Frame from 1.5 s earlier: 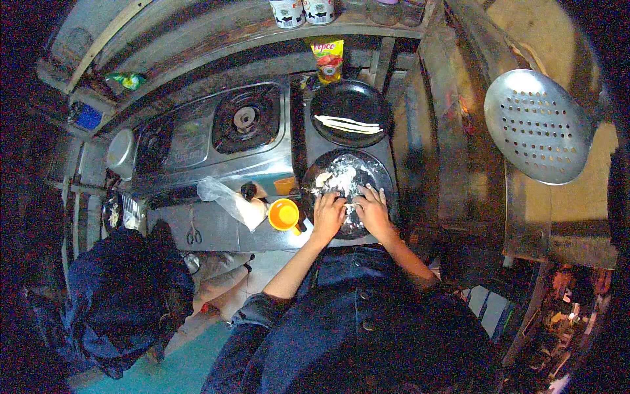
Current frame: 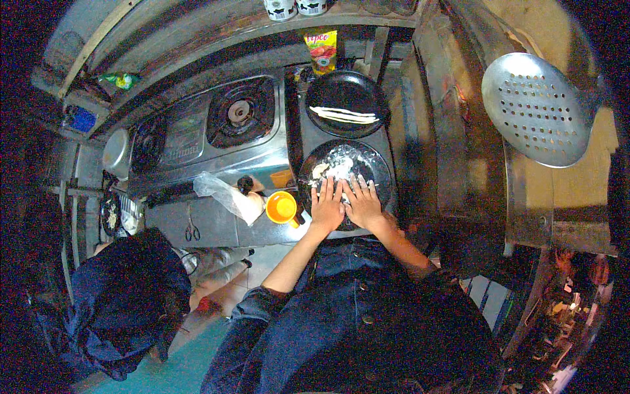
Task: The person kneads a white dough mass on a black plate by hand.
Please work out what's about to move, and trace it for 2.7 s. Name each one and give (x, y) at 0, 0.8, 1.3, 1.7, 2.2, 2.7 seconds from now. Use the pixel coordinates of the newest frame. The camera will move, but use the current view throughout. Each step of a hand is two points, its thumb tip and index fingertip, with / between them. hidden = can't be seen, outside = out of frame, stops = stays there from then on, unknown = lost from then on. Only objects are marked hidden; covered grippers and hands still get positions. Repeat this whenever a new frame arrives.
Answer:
thin white dough strip: (345, 201) (349, 194) (349, 191) (350, 188) (344, 190) (341, 194)
left hand: (342, 206)/(340, 182) (347, 213)/(346, 191) (347, 208)/(344, 187) (351, 197)/(342, 178) (342, 193)/(332, 172) unknown
right hand: (345, 206)/(345, 182) (353, 209)/(359, 183) (350, 204)/(358, 177) (350, 196)/(359, 171) (346, 186)/(355, 163) (343, 186)/(352, 162)

